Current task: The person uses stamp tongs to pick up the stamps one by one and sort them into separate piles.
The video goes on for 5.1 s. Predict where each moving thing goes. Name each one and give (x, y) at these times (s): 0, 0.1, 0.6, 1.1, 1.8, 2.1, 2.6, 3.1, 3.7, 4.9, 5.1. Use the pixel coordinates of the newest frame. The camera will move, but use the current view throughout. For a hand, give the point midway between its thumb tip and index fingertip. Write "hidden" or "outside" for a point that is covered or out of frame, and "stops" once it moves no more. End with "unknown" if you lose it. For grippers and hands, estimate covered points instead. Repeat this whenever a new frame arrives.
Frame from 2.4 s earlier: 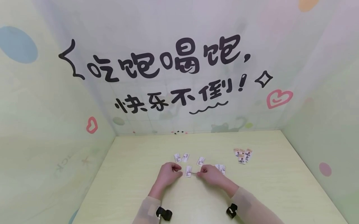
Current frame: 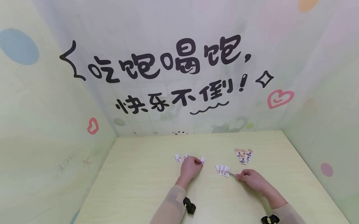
metal stamp tongs: (234, 175) (234, 175) (237, 176) (232, 171) (214, 163) (212, 163) (212, 163) (210, 165) (209, 164) (209, 169) (209, 169)
pale purple stamp: (203, 161) (202, 161) (203, 161) (202, 160) (203, 160) (202, 160) (203, 161) (203, 160) (202, 161) (201, 168) (201, 168)
right hand: (232, 177) (232, 177) (235, 178) (229, 173) (209, 165) (207, 165) (207, 165) (205, 167) (205, 166) (206, 171) (206, 171)

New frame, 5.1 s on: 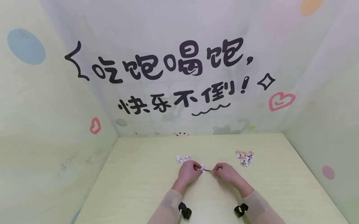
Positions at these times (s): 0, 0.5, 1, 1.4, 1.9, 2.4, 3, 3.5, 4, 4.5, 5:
metal stamp tongs: (210, 170) (212, 169) (223, 170) (229, 173) (231, 177) (234, 178) (235, 177) (236, 178) (236, 178) (221, 168) (199, 161)
pale purple stamp: (203, 169) (203, 168) (214, 168) (220, 171) (222, 174) (224, 175) (225, 175) (225, 176) (224, 176) (224, 176) hidden
left hand: (196, 169) (186, 163) (180, 160) stops
right hand: (207, 172) (208, 171) (219, 172) (226, 175) (229, 178) (231, 178) (232, 178) (232, 179) (232, 179) (216, 171) (195, 163)

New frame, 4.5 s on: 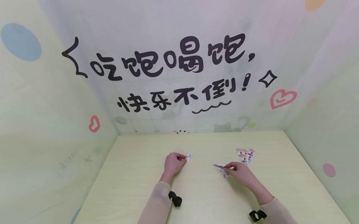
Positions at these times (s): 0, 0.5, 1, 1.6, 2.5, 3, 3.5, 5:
metal stamp tongs: (222, 167) (200, 159) (197, 158) (202, 160) (204, 170) stops
pale purple stamp: (188, 157) (188, 158) (188, 157) (193, 159) (195, 169) (195, 170) stops
left hand: (180, 159) (181, 159) (181, 158) (180, 159) (186, 170) stops
right hand: (217, 169) (196, 161) (192, 160) (197, 162) (201, 172) stops

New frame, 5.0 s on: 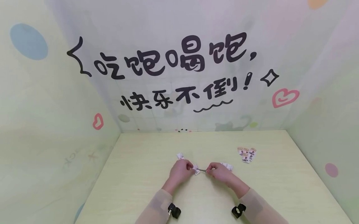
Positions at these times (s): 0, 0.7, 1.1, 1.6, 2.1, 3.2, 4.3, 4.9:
metal stamp tongs: (204, 170) (204, 172) (204, 172) (205, 171) (218, 168) (230, 174) (234, 172) (210, 163)
pale purple stamp: (196, 170) (195, 172) (195, 172) (197, 171) (209, 167) (221, 172) stops
left hand: (188, 169) (189, 171) (188, 171) (182, 164) (174, 155) stops
right hand: (201, 172) (201, 173) (201, 173) (203, 173) (216, 170) (227, 175) (229, 172) (205, 165)

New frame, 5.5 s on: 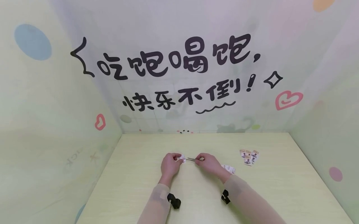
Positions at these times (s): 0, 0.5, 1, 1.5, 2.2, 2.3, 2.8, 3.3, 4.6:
metal stamp tongs: (194, 159) (191, 158) (190, 158) (189, 159) (190, 156) (191, 155) (189, 158) (193, 163) (204, 170)
pale purple stamp: (183, 159) (182, 159) (183, 160) (183, 159) (183, 159) (182, 159) (183, 159) (186, 163) (195, 167)
left hand: (177, 157) (177, 157) (177, 157) (177, 158) (177, 157) (177, 157) (176, 157) (180, 161) (186, 166)
right hand: (189, 161) (187, 160) (188, 160) (186, 160) (185, 157) (186, 156) (185, 159) (189, 165) (200, 171)

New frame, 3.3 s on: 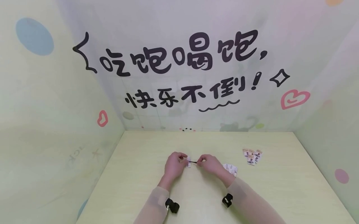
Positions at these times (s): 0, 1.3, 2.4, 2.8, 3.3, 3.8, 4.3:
metal stamp tongs: (195, 162) (206, 169) (243, 177) (245, 179) (246, 180) (259, 175) hidden
pale purple stamp: (188, 161) (197, 166) (232, 173) (234, 175) stops
left hand: (182, 159) (189, 165) (192, 166) (191, 166) (191, 166) (185, 167) unknown
right hand: (191, 163) (203, 170) (239, 179) (241, 180) (242, 182) (255, 177) unknown

